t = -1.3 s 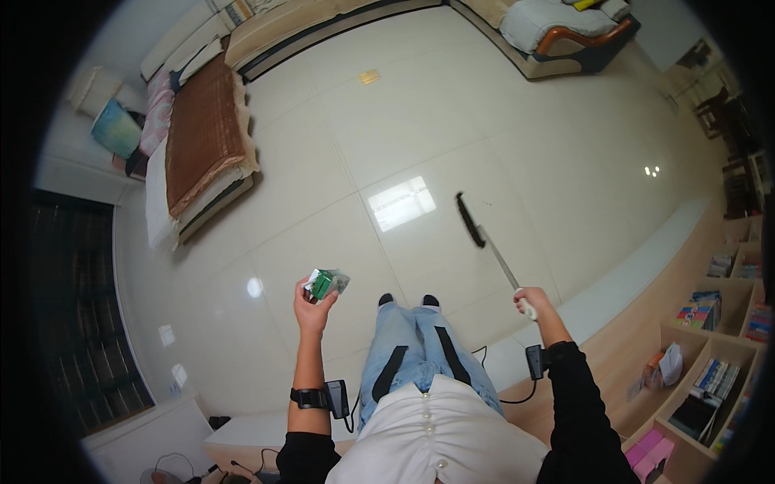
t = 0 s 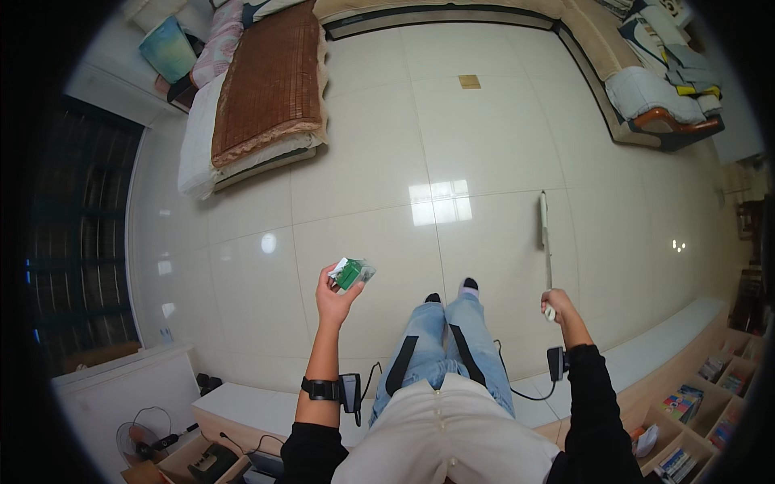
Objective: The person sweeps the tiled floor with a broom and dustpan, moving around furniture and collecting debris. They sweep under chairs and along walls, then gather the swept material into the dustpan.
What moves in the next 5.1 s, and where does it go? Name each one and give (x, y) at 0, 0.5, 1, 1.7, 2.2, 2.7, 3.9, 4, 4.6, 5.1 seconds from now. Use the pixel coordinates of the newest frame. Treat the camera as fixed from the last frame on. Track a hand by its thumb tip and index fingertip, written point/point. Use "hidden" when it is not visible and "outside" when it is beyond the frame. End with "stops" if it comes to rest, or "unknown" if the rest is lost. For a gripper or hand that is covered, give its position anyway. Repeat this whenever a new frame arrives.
broom with black bristles and white grip: (547, 257) (379, 246) (518, 180) (461, 139) (372, 126) (540, 111) (430, 23) (431, 26) (370, 39) (451, 6)
small green and white carton: (350, 273) (332, 285) (373, 205) (356, 156) (315, 122) (357, 79) (334, 37) (335, 34) (349, 34) (372, 3)
left hand: (360, 285)/(340, 266) (344, 292)/(321, 282) (383, 213)/(361, 201) (365, 162)/(347, 153) (325, 126)/(309, 120) (366, 82)/(351, 77) (343, 37)/(329, 38) (344, 34)/(330, 35) (358, 32)/(341, 36) (380, 2)/(366, 4)
right hand: (545, 300)/(544, 298) (427, 268)/(424, 271) (567, 216)/(562, 222) (507, 190)/(502, 191) (402, 132)/(403, 135) (568, 132)/(565, 134) (465, 30)/(464, 36) (462, 32)/(461, 39) (392, 33)/(394, 35) (488, 6)/(486, 7)

